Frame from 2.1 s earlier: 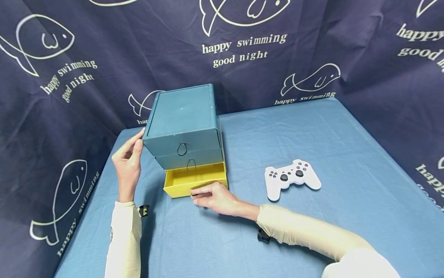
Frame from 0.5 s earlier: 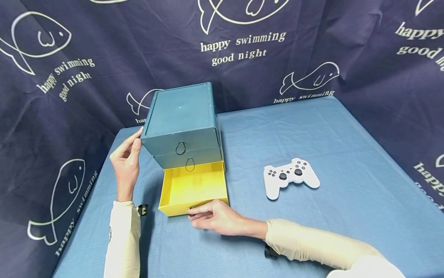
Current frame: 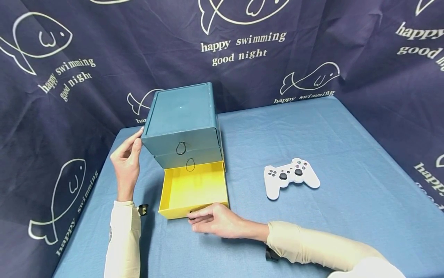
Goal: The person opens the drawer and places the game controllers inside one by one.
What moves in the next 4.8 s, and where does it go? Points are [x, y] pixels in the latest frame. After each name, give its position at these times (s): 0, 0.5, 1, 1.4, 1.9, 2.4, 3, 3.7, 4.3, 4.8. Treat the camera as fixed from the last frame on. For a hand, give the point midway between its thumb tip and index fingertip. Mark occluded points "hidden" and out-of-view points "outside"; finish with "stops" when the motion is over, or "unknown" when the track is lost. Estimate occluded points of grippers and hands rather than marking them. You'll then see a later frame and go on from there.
right hand: [193, 225] [198, 226] [218, 238] [245, 212] [287, 166] [310, 156] [312, 166] [307, 171] stops

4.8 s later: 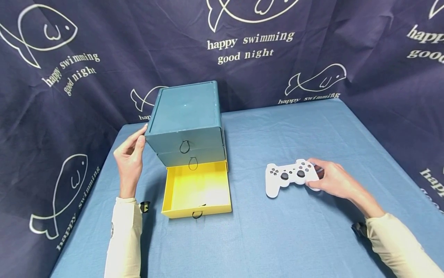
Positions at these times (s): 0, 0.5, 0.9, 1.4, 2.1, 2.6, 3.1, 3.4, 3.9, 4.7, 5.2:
white game controller: [292, 174] [289, 169] [285, 169] [275, 170] [252, 172] [234, 173] [224, 174] [221, 175] [216, 175] [205, 176] [200, 178]
right hand: [309, 174] [307, 171] [304, 171] [295, 171] [273, 172] [254, 176] [247, 177] [244, 177] [239, 175] [228, 176] [223, 178]

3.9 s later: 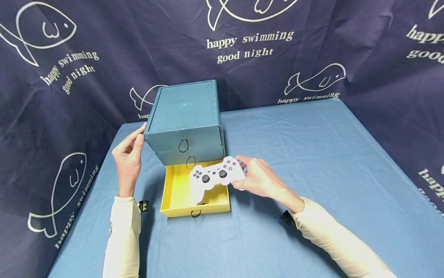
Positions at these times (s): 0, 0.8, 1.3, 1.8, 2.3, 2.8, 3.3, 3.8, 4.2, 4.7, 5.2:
white game controller: [214, 175] [205, 176] [200, 177] [196, 179] [195, 181] [196, 182] [195, 188] stops
right hand: [238, 174] [227, 175] [222, 177] [215, 179] [213, 180] [213, 182] [213, 180] [214, 177] [213, 181] [205, 206] [201, 221]

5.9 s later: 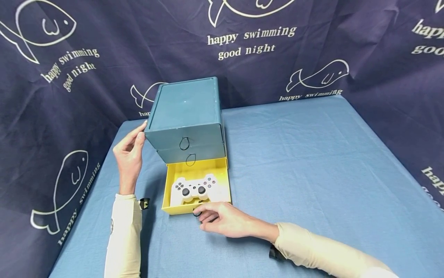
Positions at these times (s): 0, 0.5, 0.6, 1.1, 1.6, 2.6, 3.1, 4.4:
yellow drawer: [196, 187] [196, 187] [196, 187] [197, 186] [197, 184] [197, 180] [197, 177] [197, 171]
right hand: [201, 223] [199, 222] [199, 222] [199, 218] [199, 213] [198, 200] [197, 194] [198, 178]

